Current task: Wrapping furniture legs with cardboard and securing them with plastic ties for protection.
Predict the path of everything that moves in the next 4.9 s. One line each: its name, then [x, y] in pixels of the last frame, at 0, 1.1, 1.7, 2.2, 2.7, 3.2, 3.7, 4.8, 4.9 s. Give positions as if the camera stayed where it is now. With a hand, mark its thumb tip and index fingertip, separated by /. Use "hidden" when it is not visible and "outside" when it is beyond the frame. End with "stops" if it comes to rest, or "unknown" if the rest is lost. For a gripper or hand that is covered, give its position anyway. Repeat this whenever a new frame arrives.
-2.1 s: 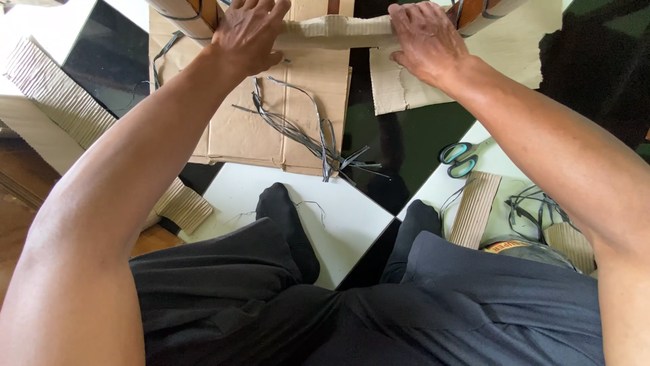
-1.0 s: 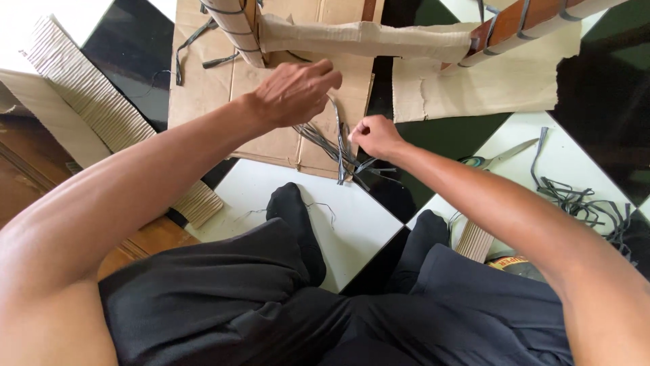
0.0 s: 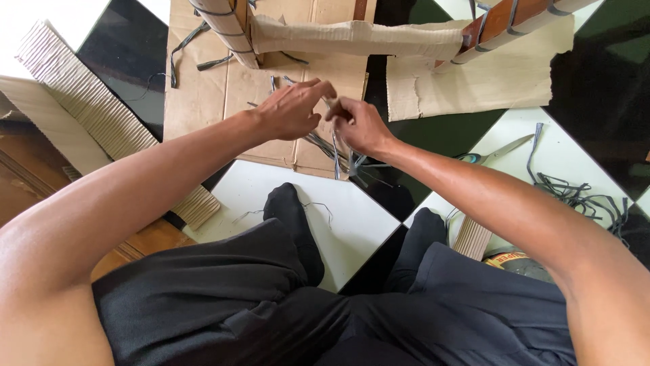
dark gray plastic tie: hidden hidden [329, 2] [325, 31] [329, 38] stops
left hand: [318, 116]/[327, 102] [303, 87]/[303, 91] [304, 80]/[321, 49] [302, 72]/[320, 44] [307, 66]/[313, 59] [323, 86]/[324, 79] [331, 87]/[329, 86] [327, 63]/[330, 60] [316, 54]/[323, 45]
right hand: [335, 122]/[328, 121] outside outside [331, 28]/[334, 25] [332, 34]/[336, 35] [333, 35]/[335, 34] [333, 35]/[334, 33] [336, 35]/[335, 31] [340, 33]/[335, 32]

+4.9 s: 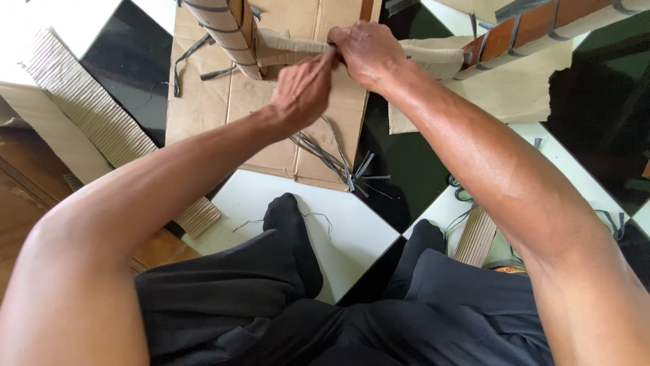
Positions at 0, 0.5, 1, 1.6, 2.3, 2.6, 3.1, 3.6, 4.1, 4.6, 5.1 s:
dark gray plastic tie: [336, 53] [330, 50] [332, 45] [336, 43] [325, 46] [324, 50] [331, 52] stops
left hand: [321, 67]/[329, 58] [322, 55]/[313, 55] [318, 55]/[315, 66] [335, 26]/[331, 36] [305, 12]/[312, 12] [329, 56]/[321, 60] [322, 50]/[320, 51] [322, 48]/[322, 52] [317, 65]/[318, 68] [324, 93]/[314, 104] [318, 93]/[307, 107]
right hand: [345, 47]/[340, 45] [336, 50]/[345, 41] [341, 39]/[322, 37] [328, 40]/[326, 40] [324, 40]/[323, 45] [324, 45]/[326, 46] [332, 43]/[332, 30] [333, 35]/[337, 35] [342, 9]/[349, 19] outside/[348, 14] [332, 24]/[350, 42]

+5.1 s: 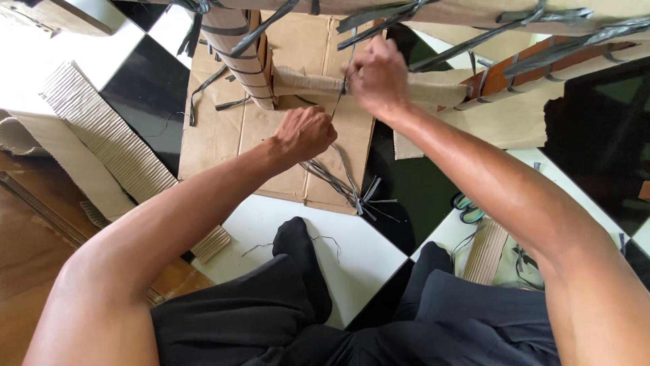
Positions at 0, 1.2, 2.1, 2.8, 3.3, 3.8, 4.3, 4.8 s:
left hand: [329, 123]/[319, 136] [339, 74]/[335, 68] [340, 90]/[337, 85] [336, 76]/[342, 74] [337, 80]/[337, 79] [334, 83]/[330, 81] [334, 90]/[332, 85] [318, 154]/[322, 147]
right hand: [343, 61]/[359, 77] [341, 77]/[344, 87] [341, 86]/[343, 83] [345, 73]/[349, 64] [353, 75]/[350, 66] [352, 66]/[354, 70] [356, 57]/[363, 44] [399, 132]/[401, 136]

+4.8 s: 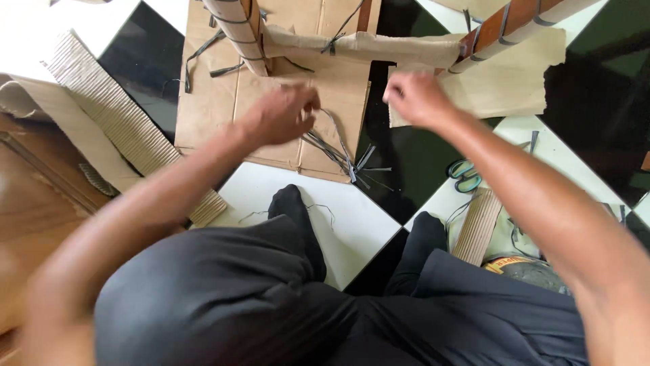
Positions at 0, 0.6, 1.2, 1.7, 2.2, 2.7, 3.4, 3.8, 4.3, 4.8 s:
dark gray plastic tie: [334, 121] [333, 116] [387, 83] [379, 68] [379, 65] [377, 64] [381, 62] [389, 45] [391, 42] [390, 38]
left hand: [307, 113]/[312, 106] [300, 159]/[306, 152] [362, 46]/[374, 44] [379, 43]/[385, 37] [388, 26]/[385, 26] [386, 28]/[372, 29] [391, 18]/[388, 20] [393, 13]/[389, 17] [393, 15]/[389, 20] [390, 24]/[388, 20]
right hand: [390, 93]/[392, 97] [336, 115]/[343, 117] [390, 82]/[389, 84] [385, 64]/[382, 58] [382, 62]/[383, 51] [382, 71]/[384, 53] [382, 71]/[386, 53] [386, 49]/[394, 55] [391, 43]/[404, 33] [396, 44]/[390, 31]

